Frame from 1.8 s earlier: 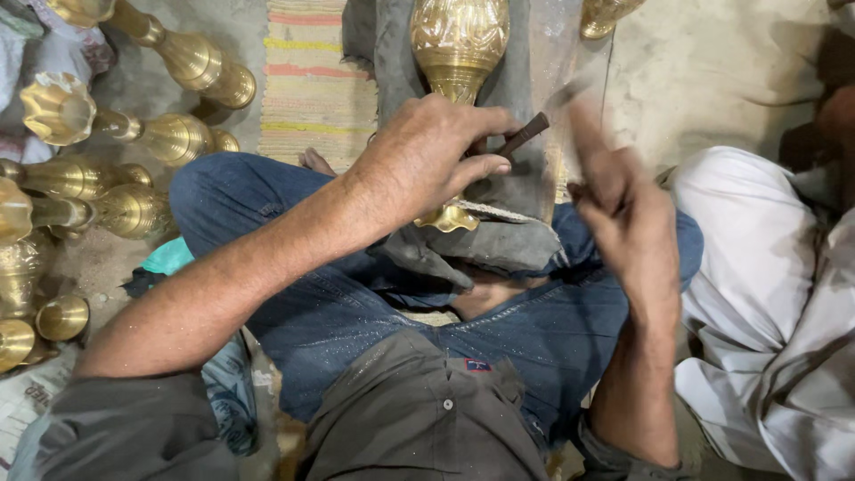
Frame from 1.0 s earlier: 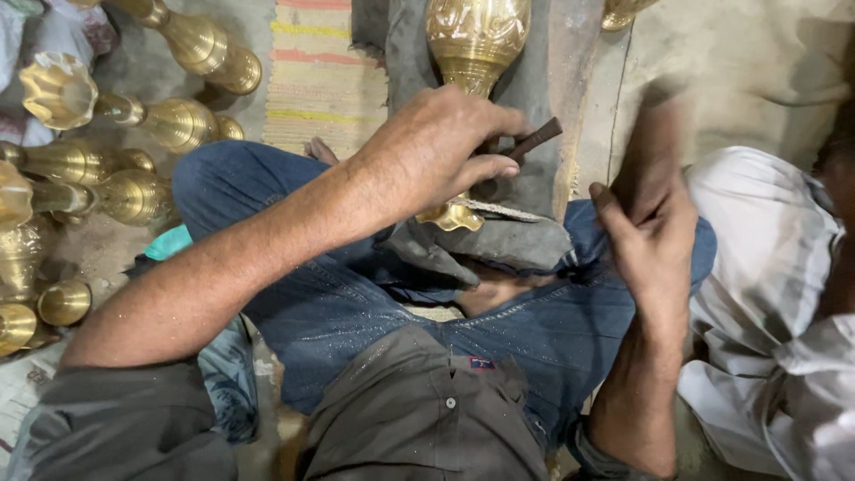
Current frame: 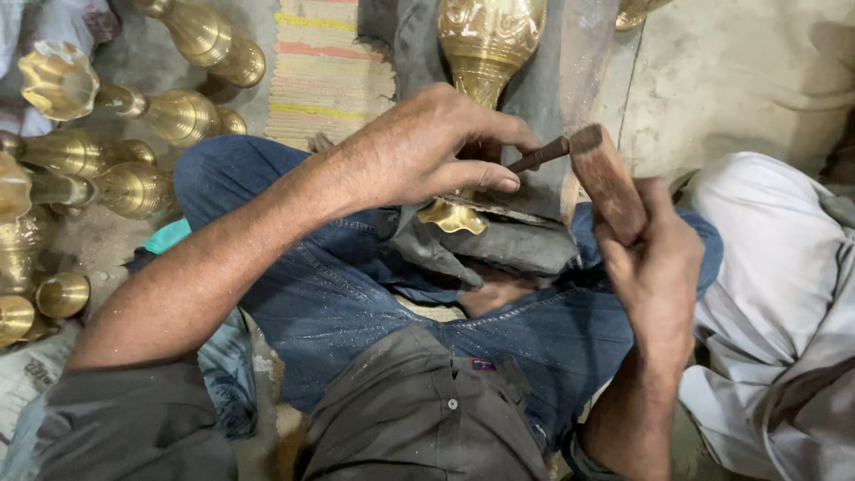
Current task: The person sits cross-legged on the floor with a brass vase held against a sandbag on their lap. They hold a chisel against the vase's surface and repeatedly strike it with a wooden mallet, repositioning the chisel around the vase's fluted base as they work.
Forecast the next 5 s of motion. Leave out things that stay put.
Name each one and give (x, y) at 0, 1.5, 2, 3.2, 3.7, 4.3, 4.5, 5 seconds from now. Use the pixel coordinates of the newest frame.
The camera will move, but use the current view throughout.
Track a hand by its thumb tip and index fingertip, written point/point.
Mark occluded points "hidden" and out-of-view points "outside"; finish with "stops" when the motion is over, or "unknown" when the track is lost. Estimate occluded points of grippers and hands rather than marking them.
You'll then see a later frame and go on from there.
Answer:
dark metal chisel: (532, 159) (410, 178) (427, 182) (524, 140) stops
wooden mallet: (609, 184) (477, 233) (473, 238) (624, 142) (610, 125) (595, 138) (593, 137) (621, 125)
left hand: (514, 188)/(531, 149) (420, 197)/(407, 163) (419, 209)/(422, 170) (520, 175)/(520, 128) (523, 177)/(521, 135) (517, 175)/(512, 141) stops
right hand: (608, 217)/(632, 189) (516, 247)/(515, 214) (511, 259)/(513, 219) (601, 207)/(649, 150) (597, 175)/(625, 140) (598, 188)/(616, 162) (595, 186)/(612, 151) (594, 169)/(617, 148)

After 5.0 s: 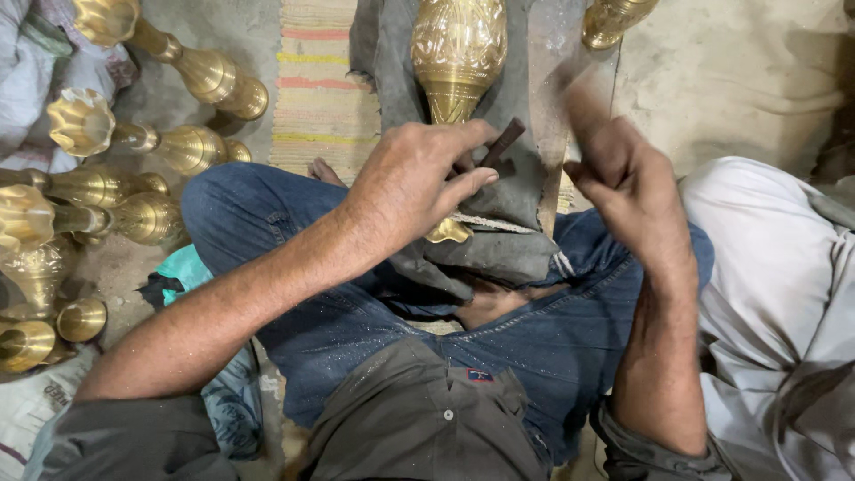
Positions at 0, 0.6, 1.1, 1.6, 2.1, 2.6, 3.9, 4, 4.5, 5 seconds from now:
dark metal chisel: (497, 148) (496, 147) (495, 147) (492, 148) (490, 148) (490, 146) (484, 143) (483, 144) (480, 141) (476, 141)
wooden mallet: (597, 128) (569, 139) (601, 126) (574, 145) (565, 143) (597, 116) (608, 99) (562, 131) (572, 120) (604, 89)
left hand: (493, 178)/(487, 147) (491, 175)/(489, 143) (492, 176)/(492, 142) (488, 176)/(485, 142) (487, 174)/(485, 141) (485, 173)/(484, 136) (480, 174)/(479, 131) (479, 175)/(476, 134) (475, 171)/(475, 130) (476, 170)/(473, 125)
right hand: (574, 171)/(596, 150) (573, 182)/(592, 160) (578, 170)/(601, 148) (575, 191)/(594, 170) (572, 190)/(587, 159) (574, 163)/(600, 147) (581, 152)/(612, 138) (577, 177)/(594, 151) (578, 158)/(597, 136) (584, 151)/(612, 139)

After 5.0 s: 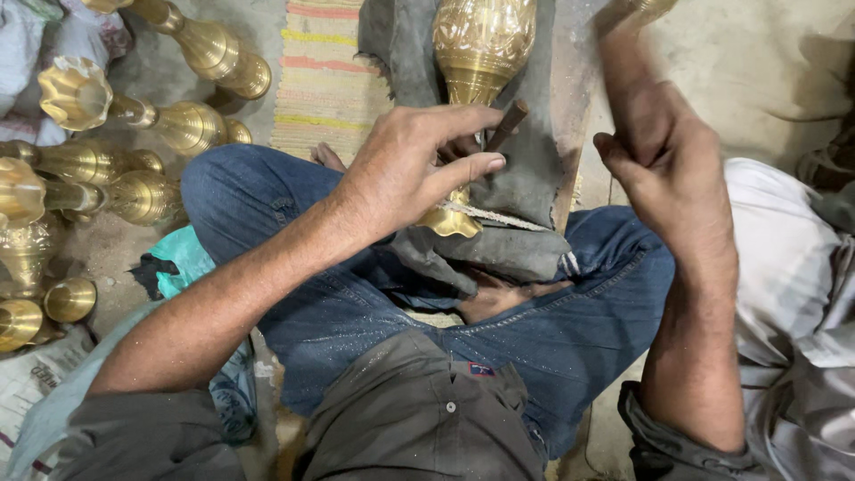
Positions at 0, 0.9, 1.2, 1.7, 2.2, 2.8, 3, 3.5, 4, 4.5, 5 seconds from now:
dark metal chisel: (501, 134) (494, 131) (495, 131) (489, 130) (486, 125) (484, 125) (480, 125) (481, 122) (478, 122) (475, 120) (471, 121)
wooden mallet: (632, 86) (637, 74) (576, 114) (611, 71) (633, 51) (585, 85) (568, 91) (585, 77) (616, 43) (624, 35) (558, 87)
left hand: (500, 164)/(498, 117) (490, 168)/(488, 119) (489, 163)/(487, 118) (484, 167)/(480, 121) (486, 163)/(483, 116) (480, 161)/(478, 118) (479, 159)/(479, 122) (482, 161)/(479, 118) (477, 162)/(474, 116) (475, 158)/(470, 116) (472, 158)/(470, 117)
right hand: (606, 149)/(636, 138) (593, 147)/(616, 128) (601, 168)/(614, 128) (594, 135)/(614, 115) (593, 115)/(619, 73) (602, 115)/(622, 85) (608, 122)/(624, 86) (595, 112)/(622, 83) (598, 106)/(635, 85) (587, 110)/(632, 110) (605, 132)/(616, 82)

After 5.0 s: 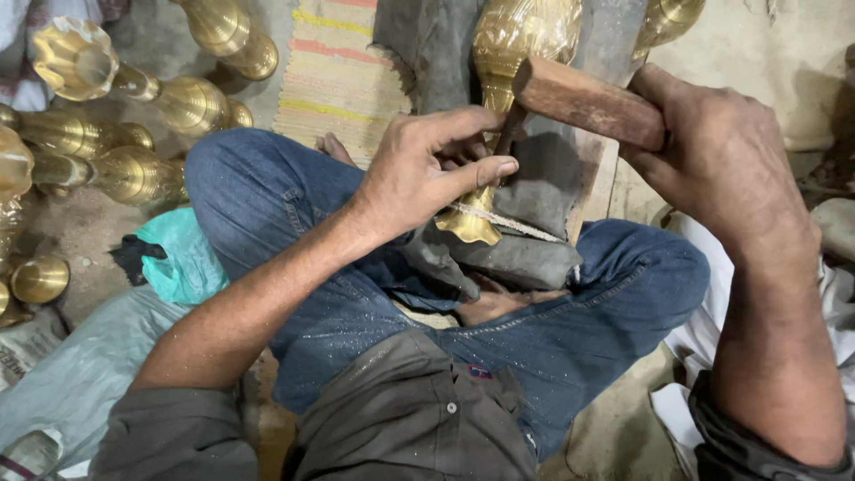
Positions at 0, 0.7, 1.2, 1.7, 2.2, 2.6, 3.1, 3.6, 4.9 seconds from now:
dark metal chisel: (509, 132) (504, 132) (500, 131) (499, 131) (364, 128) (388, 144) (518, 139) stops
wooden mallet: (590, 106) (585, 101) (610, 94) (587, 93) (461, 257) (487, 227) (625, 121) (608, 70) (655, 67)
left hand: (507, 169)/(506, 127) (502, 169)/(501, 130) (499, 164)/(506, 126) (499, 163)/(496, 124) (381, 133)/(376, 105) (405, 161)/(402, 130) (517, 170)/(511, 121) (518, 169)/(508, 124) (517, 171)/(508, 128)
right hand: (631, 153)/(648, 107) (621, 144)/(624, 86) (621, 125)/(637, 87) (633, 133)/(651, 97) (501, 269)/(504, 228) (500, 258)/(510, 225) (601, 185)/(647, 143) (616, 113)/(645, 82) (619, 120)/(656, 66)

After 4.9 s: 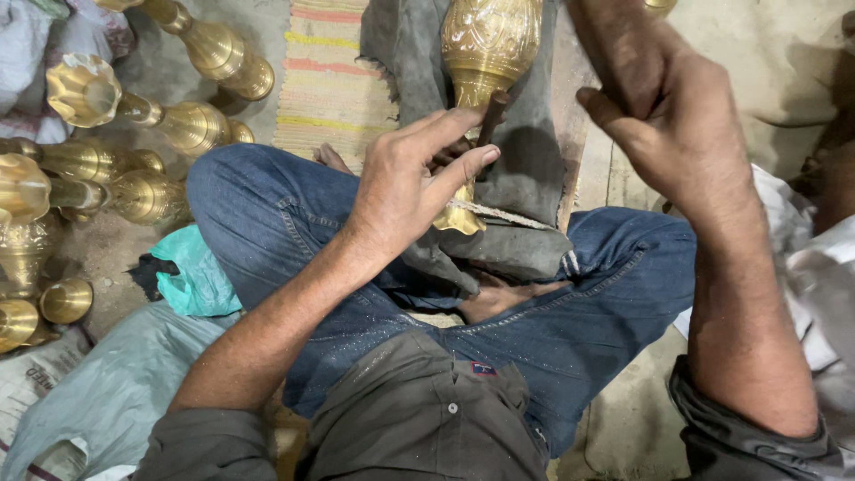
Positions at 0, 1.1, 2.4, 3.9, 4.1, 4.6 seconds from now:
dark metal chisel: (488, 127) (486, 128) (478, 128) (472, 130) stops
wooden mallet: (617, 47) (611, 46) (554, 81) (596, 65) (589, 53) (540, 87)
left hand: (492, 160)/(480, 120) (489, 160)/(480, 120) (482, 159)/(473, 119) (475, 162)/(461, 135) (474, 163)/(463, 133) (472, 163)/(465, 126)
right hand: (589, 102)/(620, 47) (595, 100)/(641, 75) (600, 114)/(606, 65) (574, 106)/(600, 66) (575, 114)/(607, 89) (592, 115)/(599, 70)

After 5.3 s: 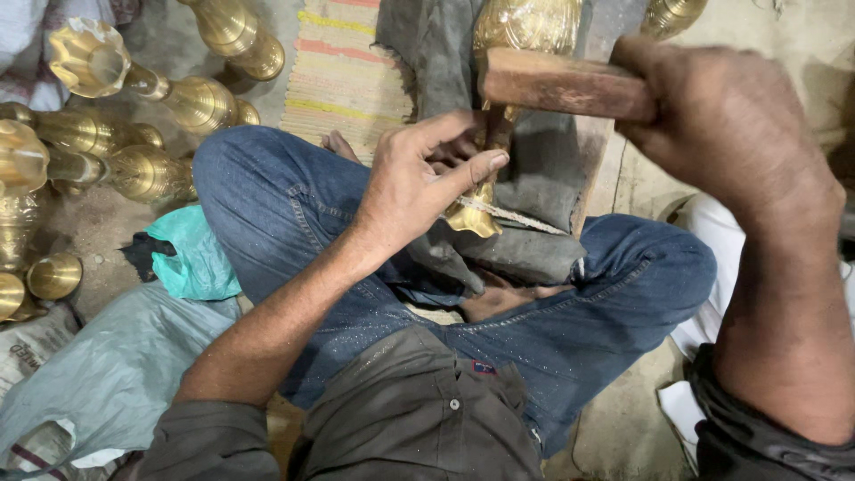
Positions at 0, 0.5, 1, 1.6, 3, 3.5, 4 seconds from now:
dark metal chisel: (497, 132) (495, 129) (495, 128) (439, 163) (476, 132) (484, 133) (486, 131)
wooden mallet: (569, 86) (584, 63) (611, 42) (523, 195) (572, 74) (584, 25) (608, 21)
left hand: (498, 161)/(492, 123) (497, 165)/(494, 125) (497, 166)/(493, 129) (448, 178)/(450, 139) (489, 163)/(481, 123) stops
right hand: (627, 123)/(636, 73) (614, 105)/(639, 59) (594, 102)/(617, 34) (523, 248)/(535, 209) (588, 133)/(615, 73) (604, 71)/(643, 15) (612, 89)/(644, 23)

